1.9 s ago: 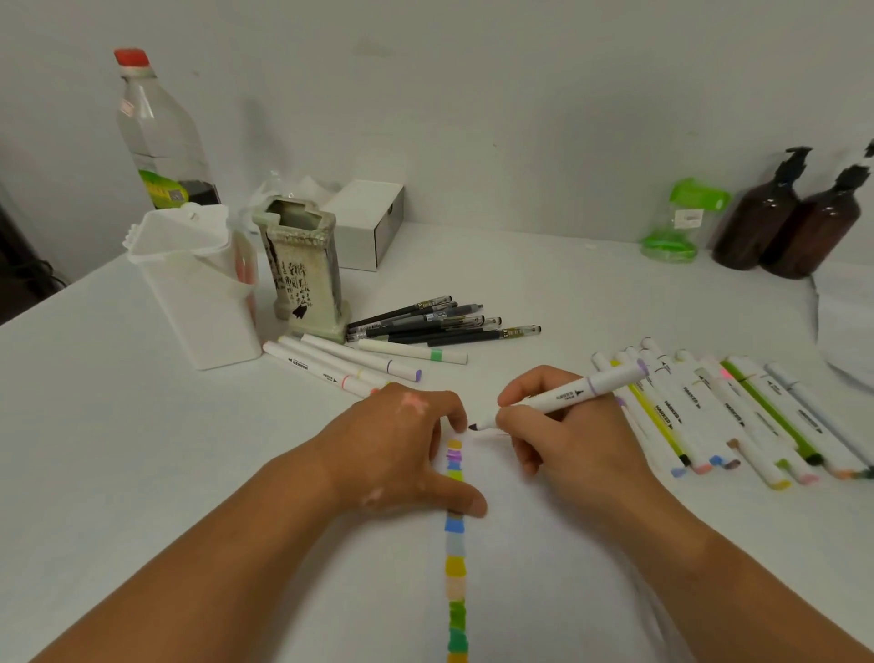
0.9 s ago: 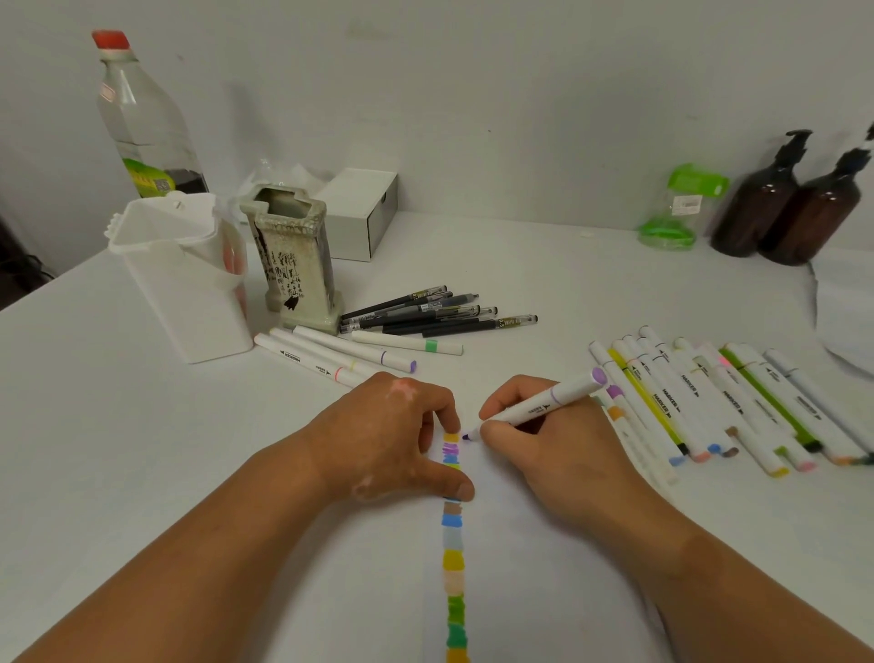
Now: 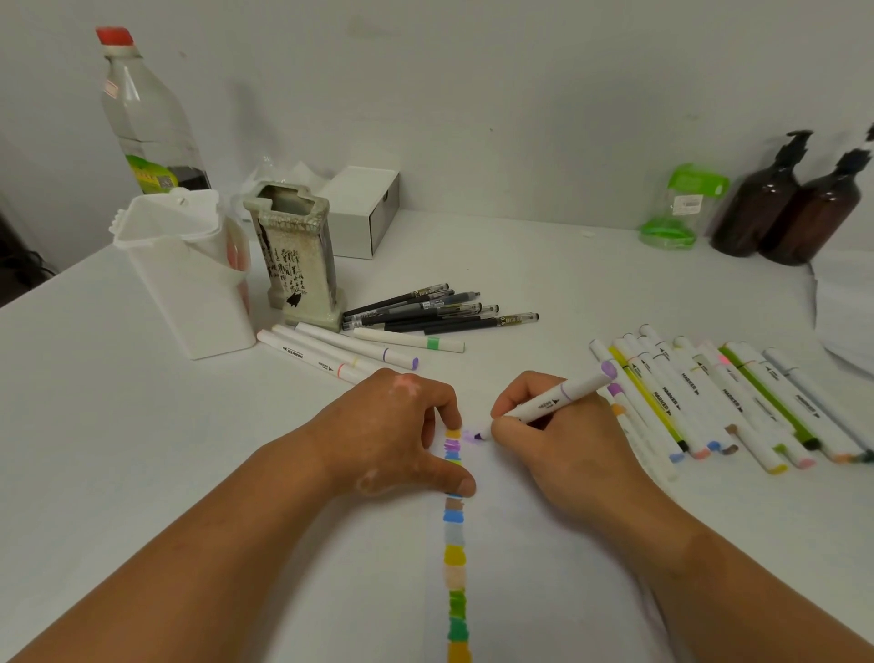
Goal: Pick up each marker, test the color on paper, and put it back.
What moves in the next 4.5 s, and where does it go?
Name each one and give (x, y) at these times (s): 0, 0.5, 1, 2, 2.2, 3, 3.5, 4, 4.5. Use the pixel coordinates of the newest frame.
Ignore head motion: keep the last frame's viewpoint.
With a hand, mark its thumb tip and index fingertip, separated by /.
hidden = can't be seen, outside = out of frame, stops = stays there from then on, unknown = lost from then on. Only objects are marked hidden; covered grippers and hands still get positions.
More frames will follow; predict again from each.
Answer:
white marker with light purple ends: (549, 401) (538, 404) (556, 395) (616, 371) (581, 384) (537, 450) (593, 413) (583, 393) (572, 371)
white highlighter with green band: (408, 339) (408, 339) (408, 339) (408, 339) (408, 339) (408, 339) (408, 339) (417, 336) (509, 298)
left hand: (483, 483)/(463, 426) (483, 486)/(464, 426) (479, 485)/(460, 427) (476, 398)/(499, 384) (482, 405)/(507, 390) (460, 395)/(471, 372) (447, 381)/(449, 381) (432, 366)/(431, 374) (445, 374)/(446, 374)
right hand: (490, 418)/(500, 422) (479, 423)/(486, 425) (499, 418)/(506, 422) (559, 372)/(568, 379) (543, 384)/(544, 389) (517, 437)/(509, 417) (590, 411)/(593, 392) (436, 333)/(428, 325) (526, 338)/(514, 328)

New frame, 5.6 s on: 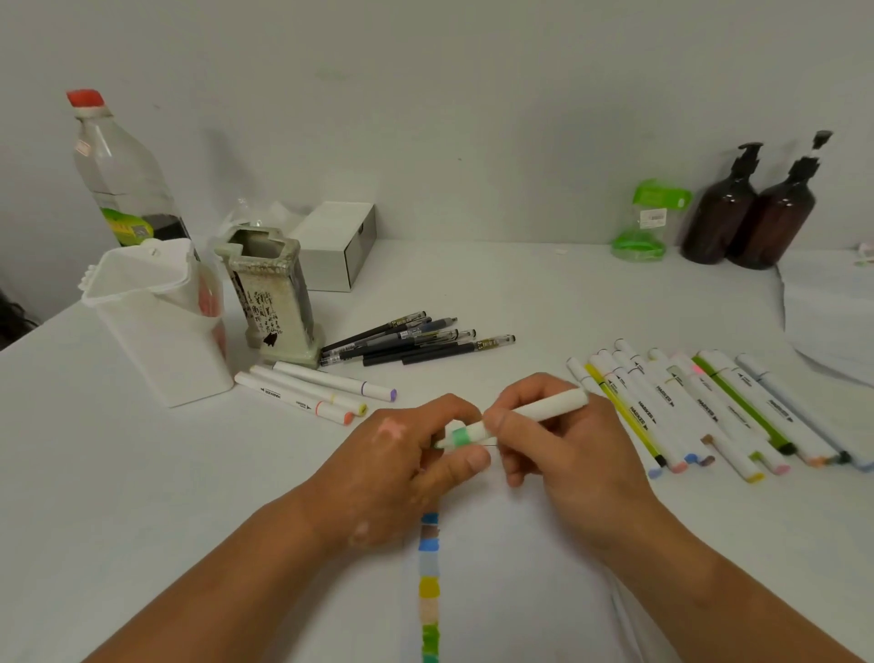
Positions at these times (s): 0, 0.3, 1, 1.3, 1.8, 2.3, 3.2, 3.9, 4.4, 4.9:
white highlighter with green band: (516, 416) (527, 436) (521, 443) (523, 438) (525, 437) (581, 392) (553, 403) (504, 420) (582, 417) (582, 449)
left hand: (488, 450)/(483, 428) (482, 499)/(460, 453) (480, 499)/(459, 453) (479, 497)/(458, 451) (479, 500)/(457, 451) (395, 405)/(409, 391) (445, 421)/(466, 418) (441, 409)/(460, 406) (468, 489)/(462, 444) (454, 478)/(447, 438)
right hand: (493, 412)/(491, 420) (487, 441)/(483, 446) (485, 449)/(481, 454) (488, 444)/(484, 449) (493, 441)/(489, 449) (535, 394)/(548, 404) (518, 408)/(514, 399) (519, 416)/(509, 413) (571, 410)/(587, 424) (560, 384)/(565, 397)

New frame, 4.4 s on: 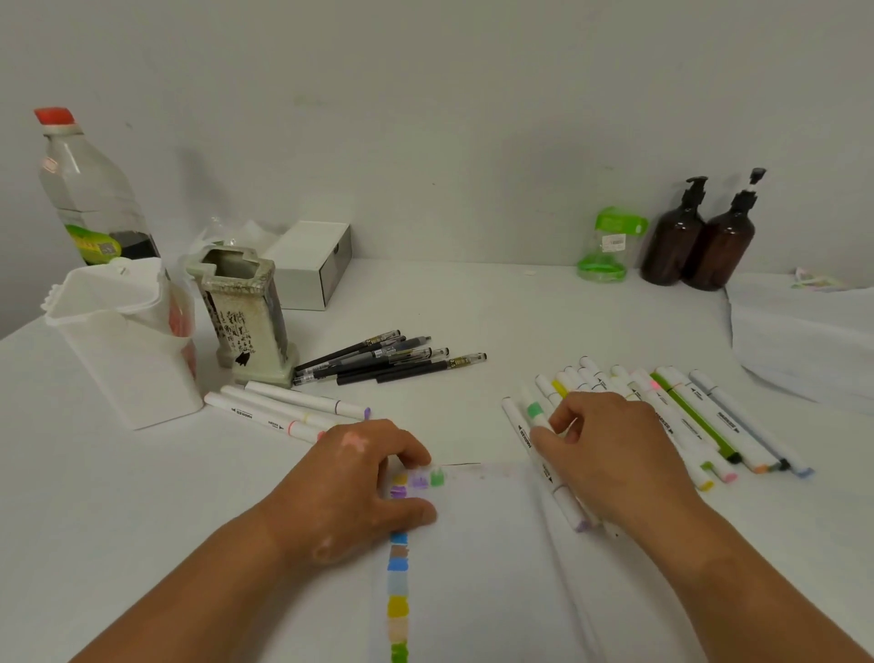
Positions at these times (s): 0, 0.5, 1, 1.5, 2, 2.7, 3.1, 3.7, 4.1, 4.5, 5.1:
white highlighter with green band: (549, 432) (548, 462) hidden hidden hidden hidden hidden hidden hidden hidden hidden
white marker with dark violet ends: (309, 401) (309, 401) (288, 398) (316, 374) (507, 409) (507, 433) (539, 420) (492, 443) stops
left hand: (440, 505)/(434, 460) (426, 494)/(421, 455) (430, 494)/(425, 452) (433, 496)/(427, 453) (426, 484)/(426, 452) (461, 449)/(465, 455) (452, 510)/(436, 441) (451, 514)/(436, 450) stops
right hand: (539, 425)/(554, 438) (528, 400)/(533, 412) (331, 386)/(325, 383) (370, 383)/(350, 366) (487, 437)/(486, 421) (455, 446)/(462, 437) (482, 419)/(482, 432) (450, 453)/(447, 451) (454, 459)/(454, 458) (452, 462)/(449, 462) (454, 459)/(450, 454)

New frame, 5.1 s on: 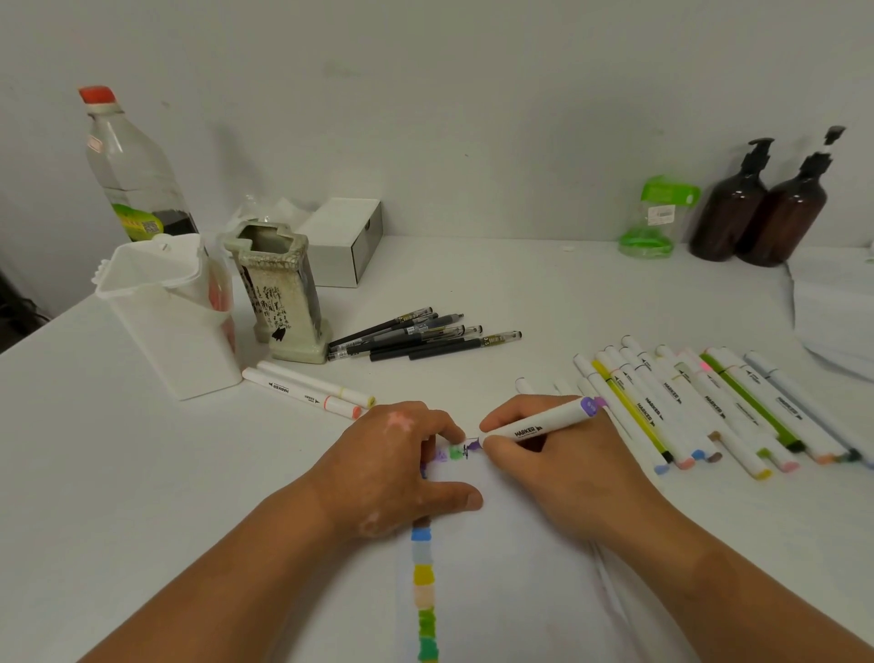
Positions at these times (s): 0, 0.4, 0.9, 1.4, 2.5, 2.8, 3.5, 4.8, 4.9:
white marker with dark violet ends: (538, 425) (538, 425) (550, 418) (611, 381) (529, 398) (533, 470) (584, 521) hidden hidden
white marker with yellow ends: (315, 383) (315, 383) (315, 383) (315, 383) (315, 383) (315, 383) (315, 383) (480, 413) (469, 418)
left hand: (485, 494)/(468, 432) (486, 494)/(468, 434) (486, 495)/(468, 434) (438, 409)/(451, 371) (451, 403)/(465, 385) (469, 435)/(467, 391) (396, 552)/(387, 489) (365, 510)/(358, 466) (391, 503)/(386, 443)
right hand: (489, 437)/(485, 432) (491, 440)/(489, 438) (501, 428)/(500, 427) (566, 384)/(555, 386) (583, 376)/(524, 387) (510, 460)/(522, 456) (502, 415)/(507, 408) (425, 468)/(417, 443) (415, 476)/(401, 445)

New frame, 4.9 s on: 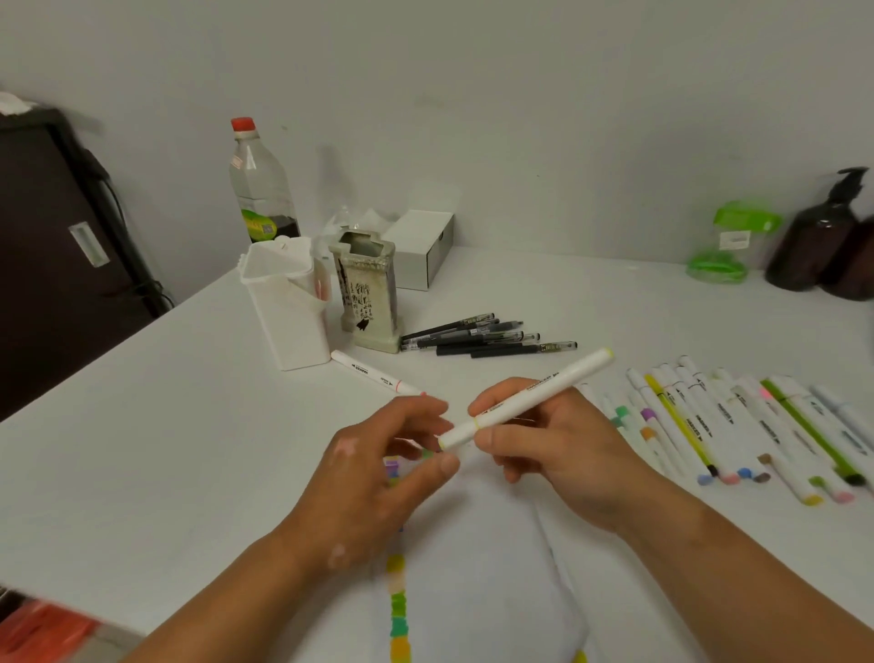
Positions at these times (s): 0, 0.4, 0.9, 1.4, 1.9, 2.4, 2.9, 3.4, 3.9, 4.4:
white marker with yellow ends: (527, 399) (521, 400) (517, 405) (502, 418) (503, 417) (506, 418) (506, 418) (540, 386) (526, 391) (489, 407)
left hand: (456, 461)/(454, 417) (463, 416)/(480, 411) (447, 482)/(432, 427) (449, 490)/(443, 439) (449, 488)/(442, 438) (450, 489)/(441, 440) (448, 491)/(441, 440) (375, 405)/(394, 388) (405, 411)/(415, 403) (416, 423)/(438, 412)
right hand: (477, 443)/(467, 418) (475, 411)/(472, 401) (476, 418)/(465, 416) (459, 440)/(458, 435) (463, 441)/(461, 436) (468, 442)/(464, 439) (464, 441)/(462, 439) (485, 396)/(493, 395) (499, 397)/(488, 389) (468, 414)/(453, 400)

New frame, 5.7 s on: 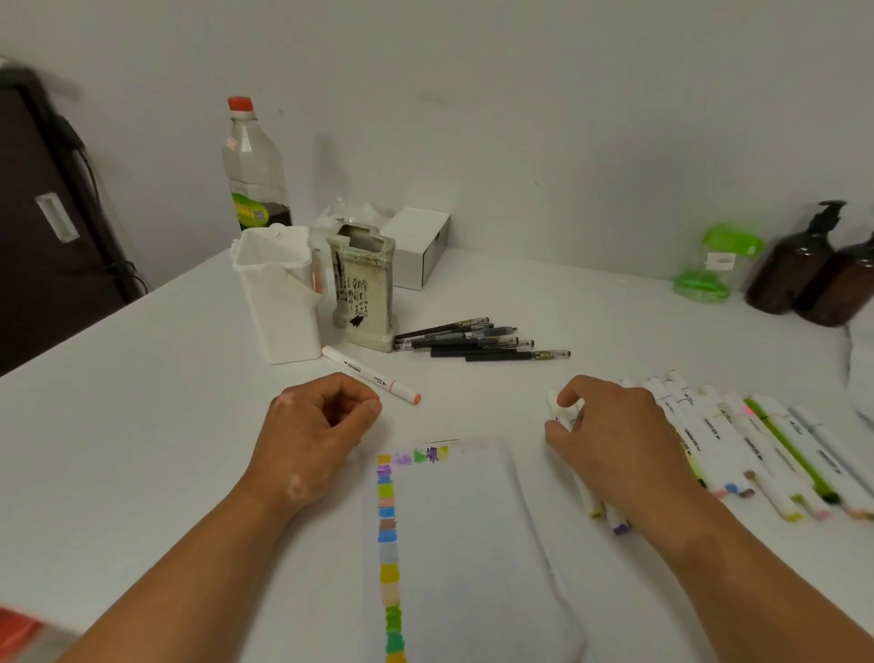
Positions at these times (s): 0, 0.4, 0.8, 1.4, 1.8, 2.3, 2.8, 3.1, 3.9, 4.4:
white marker with yellow ends: (574, 458) (582, 476) (590, 495) hidden hidden hidden hidden hidden hidden hidden
white marker with coral ends: (371, 375) (371, 375) (456, 375) (524, 422) (518, 419) (524, 426) stops
left hand: (376, 404)/(378, 405) (374, 406)/(377, 413) (379, 416)/(383, 423) (474, 436)/(489, 409) (480, 430)/(484, 416) (464, 492)/(449, 447) stops
right hand: (550, 420)/(556, 405) (379, 371)/(385, 356) (460, 393)/(460, 390) (472, 433)/(480, 424) (470, 430)/(489, 422) (468, 445)/(473, 440) (463, 447)/(470, 446) (467, 446)/(472, 444) (471, 444)/(475, 440) (468, 450)/(470, 448)

